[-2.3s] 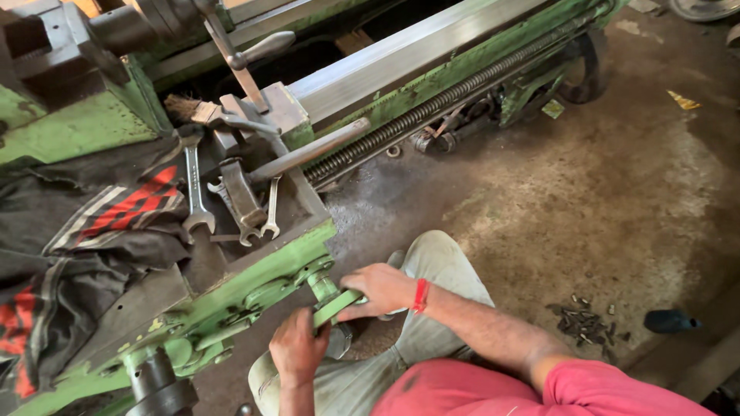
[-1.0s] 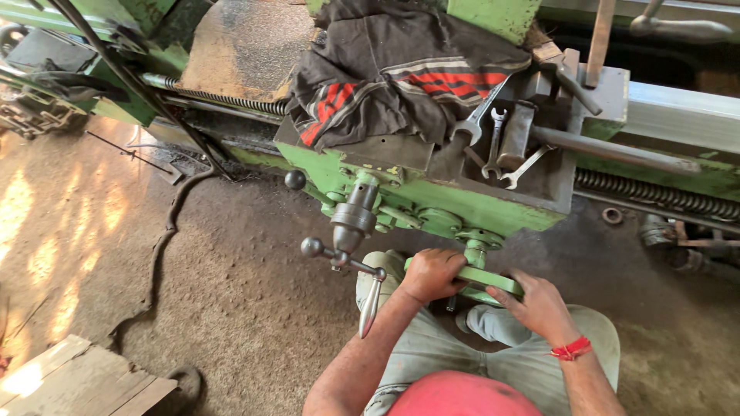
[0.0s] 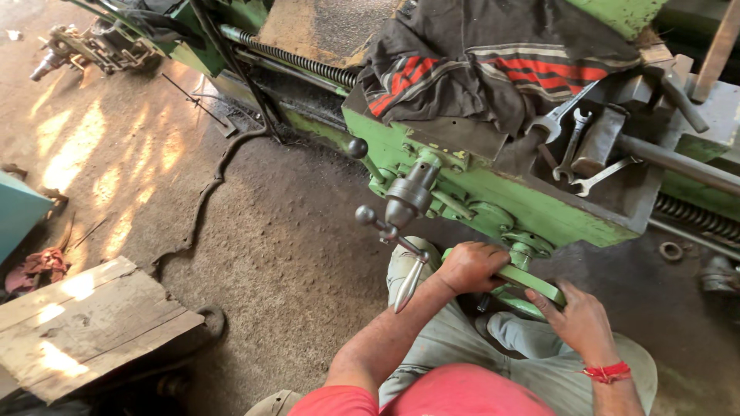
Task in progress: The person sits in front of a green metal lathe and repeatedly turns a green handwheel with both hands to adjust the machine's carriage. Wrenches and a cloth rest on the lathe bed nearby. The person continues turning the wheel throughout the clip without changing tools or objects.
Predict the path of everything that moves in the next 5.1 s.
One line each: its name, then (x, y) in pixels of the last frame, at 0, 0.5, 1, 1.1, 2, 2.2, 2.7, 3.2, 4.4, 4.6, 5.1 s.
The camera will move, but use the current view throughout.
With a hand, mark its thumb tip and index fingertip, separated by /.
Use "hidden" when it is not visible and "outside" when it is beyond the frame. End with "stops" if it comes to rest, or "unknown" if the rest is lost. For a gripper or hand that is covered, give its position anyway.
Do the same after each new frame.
green handwheel: (517, 284) (516, 283) (515, 283) (515, 284) (507, 283) (506, 283) (505, 281) (504, 281) (492, 280) (489, 280) (484, 280)
left hand: (506, 281)/(503, 261) (507, 279)/(504, 260) (507, 278)/(502, 258) (506, 278)/(503, 258) (496, 278)/(493, 259) (492, 277)/(484, 262) (486, 277)/(482, 260) (484, 276)/(480, 260) (468, 269)/(467, 255) (463, 270)/(461, 256) (457, 264)/(456, 254)
right hand: (529, 294)/(555, 284) (531, 293)/(559, 282) (528, 291)/(552, 284) (529, 292)/(550, 285) (519, 292)/(545, 281) (516, 292)/(544, 280) (512, 291)/(540, 282) (510, 290)/(536, 283) (505, 293)/(526, 289) (501, 291)/(523, 285) (494, 289)/(519, 286)

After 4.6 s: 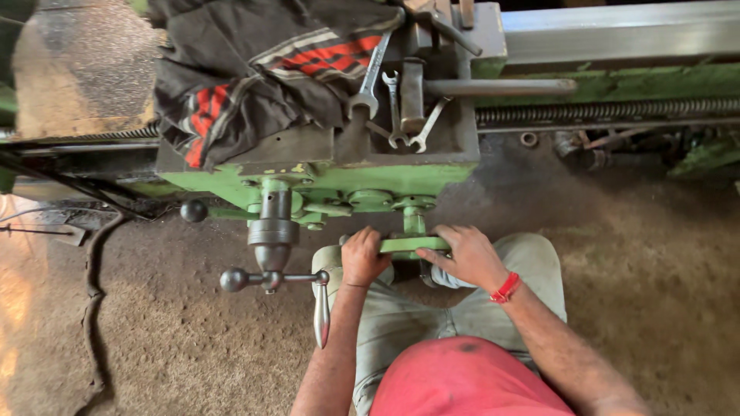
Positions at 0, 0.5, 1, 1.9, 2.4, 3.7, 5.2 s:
green handwheel: (409, 247) (405, 250) (393, 257) (417, 262) (393, 247) (414, 241) (386, 240)
left hand: (387, 249)/(378, 239) (379, 248)/(373, 240) (367, 249)/(359, 250) (360, 243)/(350, 233) (375, 242)/(363, 220) (389, 239)/(378, 224) (355, 223)/(341, 218)
right hand: (420, 254)/(436, 238) (413, 257)/(433, 240) (402, 266)/(419, 245) (401, 291)/(405, 285) (386, 253)/(407, 239) (404, 243)/(422, 229) (350, 249)/(373, 241)

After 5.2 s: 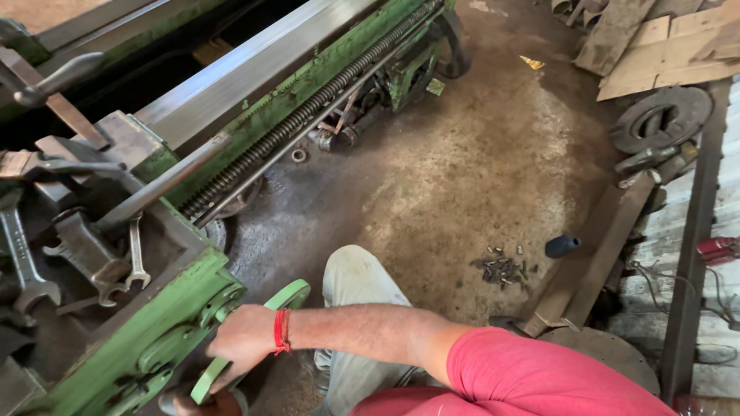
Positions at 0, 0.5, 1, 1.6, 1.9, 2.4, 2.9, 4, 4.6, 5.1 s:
green handwheel: (249, 343) (254, 343) (258, 341) (272, 330) (276, 322) (278, 322) (277, 322) (276, 317) (282, 314) (282, 309)
left hand: (206, 362)/(188, 372) (214, 373)/(202, 387) (217, 370)/(202, 385) (234, 365)/(211, 374) (240, 356)/(200, 364) (243, 355)/(203, 365) (243, 352)/(204, 362) (241, 353)/(217, 363) (253, 341)/(227, 335) (251, 334)/(232, 338)
right hand: (217, 395)/(236, 358) (219, 398)/(239, 359) (223, 397)/(241, 358) (238, 383)/(254, 344) (245, 370)/(257, 333) (246, 369)/(255, 334) (245, 371)/(254, 337) (246, 362)/(257, 327) (225, 374)/(202, 339) (238, 359)/(218, 332)

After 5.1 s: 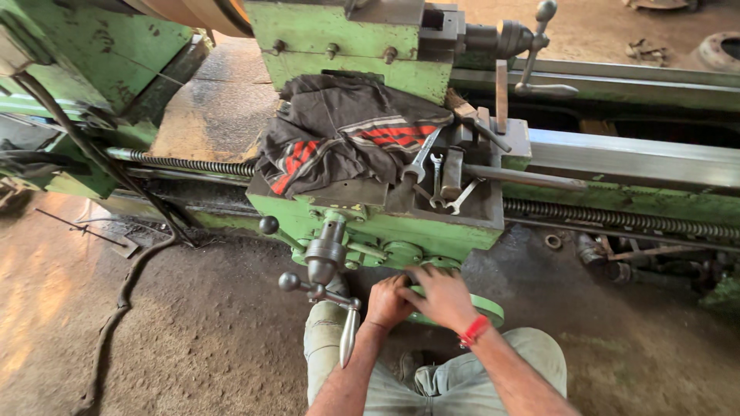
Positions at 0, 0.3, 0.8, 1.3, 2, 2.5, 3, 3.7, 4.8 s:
green handwheel: (451, 304) (435, 302) stops
left hand: (419, 292)/(411, 280) (418, 299)/(408, 285) (417, 294)/(406, 284) (410, 286)/(395, 288) (407, 284)/(392, 290) (413, 292)/(399, 286) (416, 283)/(403, 282) (414, 283)/(401, 284) (411, 280)/(398, 286)
right hand: (402, 293)/(410, 268) (455, 304)/(464, 283) (451, 305)/(471, 284) (442, 307)/(462, 290) (437, 307)/(460, 294) (445, 305)/(464, 291) (449, 300)/(467, 285) (446, 301)/(465, 287) (439, 301)/(458, 286)

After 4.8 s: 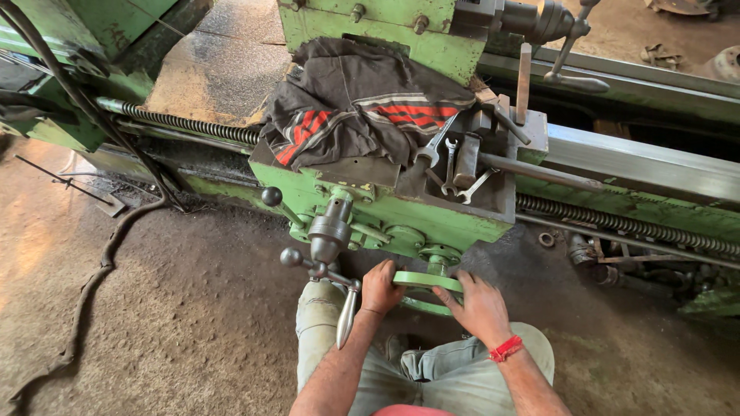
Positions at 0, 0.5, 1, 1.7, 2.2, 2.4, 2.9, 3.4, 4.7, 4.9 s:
left hand: (408, 266)/(395, 271) (403, 270)/(389, 271) (385, 270)/(372, 267) (391, 272)/(379, 268) (396, 267)/(381, 270) (399, 266)/(382, 271) (396, 265)/(381, 271) (396, 266)/(381, 271) (392, 283)/(377, 259) (404, 301)/(391, 262)
right hand: (436, 290)/(456, 276) (430, 291)/(451, 274) (405, 290)/(430, 274) (413, 291)/(436, 275) (416, 291)/(439, 275) (418, 290)/(441, 271) (413, 290)/(437, 272) (413, 289)/(435, 275) stops

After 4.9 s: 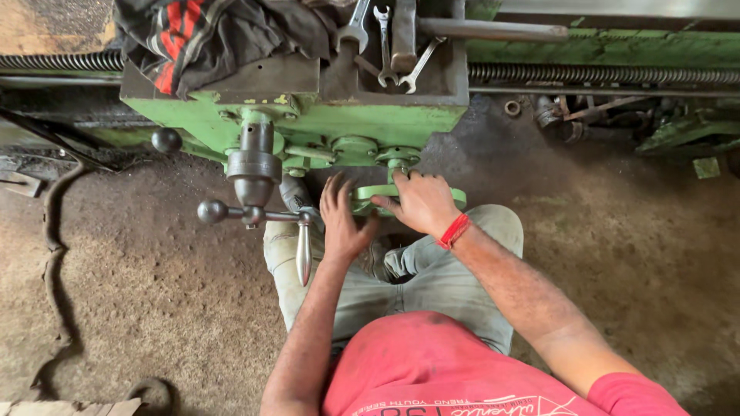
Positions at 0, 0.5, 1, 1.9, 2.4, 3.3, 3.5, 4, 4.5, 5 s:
left hand: (374, 213)/(351, 178) (387, 205)/(372, 176) (393, 197)/(376, 170) (396, 207)/(363, 176) (395, 207)/(362, 177) (395, 208)/(363, 177) (396, 208)/(364, 177) (395, 207)/(365, 177) (391, 206)/(361, 176) (384, 207)/(352, 185)
right hand: (373, 202)/(400, 176) (368, 209)/(395, 172) (362, 212)/(379, 161) (423, 205)/(431, 181) (421, 203)/(434, 188) (423, 204)/(440, 181) (423, 203)/(441, 180) (422, 201)/(439, 184) (418, 202)/(437, 178) (409, 202)/(429, 183)

